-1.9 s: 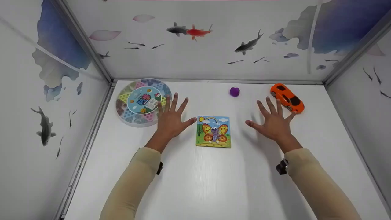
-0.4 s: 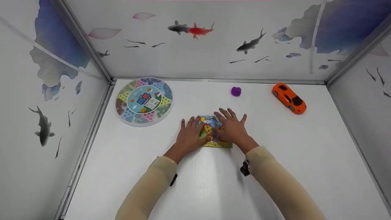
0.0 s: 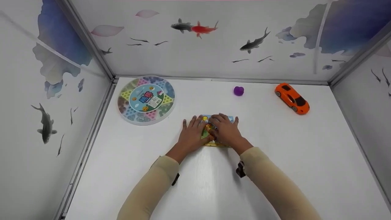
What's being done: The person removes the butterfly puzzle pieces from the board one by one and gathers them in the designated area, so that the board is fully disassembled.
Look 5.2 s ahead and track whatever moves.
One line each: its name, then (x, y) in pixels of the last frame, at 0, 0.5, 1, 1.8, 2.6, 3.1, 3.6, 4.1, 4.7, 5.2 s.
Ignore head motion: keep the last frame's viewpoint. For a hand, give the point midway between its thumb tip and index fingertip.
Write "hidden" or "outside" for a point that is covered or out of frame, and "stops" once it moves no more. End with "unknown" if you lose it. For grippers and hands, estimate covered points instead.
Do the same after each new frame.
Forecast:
puzzle piece with yellow sun: (206, 119) (206, 119) (206, 120) (206, 119) (205, 119) (206, 119) (207, 120) (227, 120) (242, 121) (243, 121)
right hand: (212, 125) (210, 125) (209, 119) (208, 119) (208, 120) (207, 120) (209, 121) (226, 122) (242, 124) (243, 124)

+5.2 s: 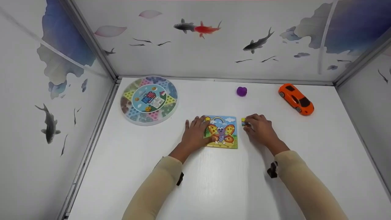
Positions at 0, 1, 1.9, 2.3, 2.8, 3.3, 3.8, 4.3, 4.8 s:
puzzle piece with rainbow: (221, 121) (221, 121) (218, 121) (219, 121) (219, 121) (219, 121) (220, 121) (236, 120) (251, 121)
right hand: (246, 125) (228, 126) (219, 122) (220, 122) (220, 123) (219, 122) (221, 122) (236, 121) (251, 121)

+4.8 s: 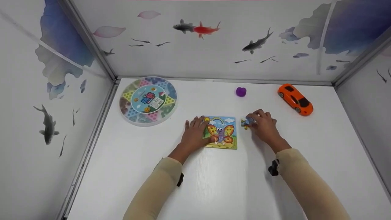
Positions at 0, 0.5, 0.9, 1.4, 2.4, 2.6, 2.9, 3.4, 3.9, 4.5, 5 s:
puzzle piece with rainbow: (250, 121) (258, 123) stops
right hand: (250, 122) (258, 125) (258, 125) (258, 125) (240, 125) (235, 125) (232, 125) (231, 123) stops

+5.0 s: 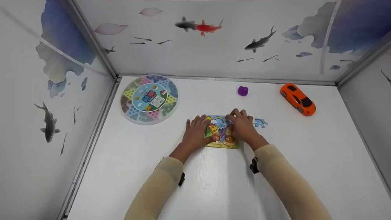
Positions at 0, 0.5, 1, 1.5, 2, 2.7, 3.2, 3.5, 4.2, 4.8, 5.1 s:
puzzle piece with cloud and wing tip: (230, 120) (230, 121) (230, 121) (230, 121) (230, 122) (242, 123) (261, 123) (268, 123) stops
right hand: (230, 124) (230, 123) (229, 124) (229, 124) (229, 125) (241, 127) (260, 126) (267, 127) (272, 128) stops

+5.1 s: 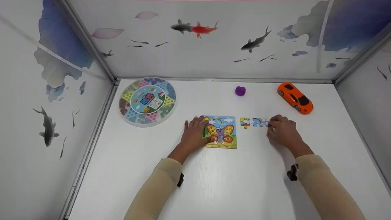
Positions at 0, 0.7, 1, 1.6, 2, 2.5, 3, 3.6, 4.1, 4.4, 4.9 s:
puzzle piece with green tree and yellow wing: (209, 130) (209, 130) (209, 130) (209, 130) (206, 131) (205, 131) (206, 132) (205, 131) (205, 131) (205, 131) (217, 130)
right hand: (269, 128) (248, 127) (230, 131) (212, 131) (210, 132) (209, 131) (210, 131) (208, 130) (206, 133) (209, 133) (220, 131)

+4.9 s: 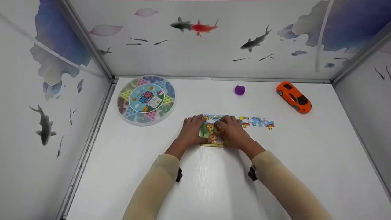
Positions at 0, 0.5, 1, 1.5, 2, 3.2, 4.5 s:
puzzle piece with green tree and yellow wing: (217, 129) (235, 131) (245, 132) stops
right hand: (219, 130) (237, 132) (246, 136) (247, 136) (246, 136) (220, 131) (217, 129)

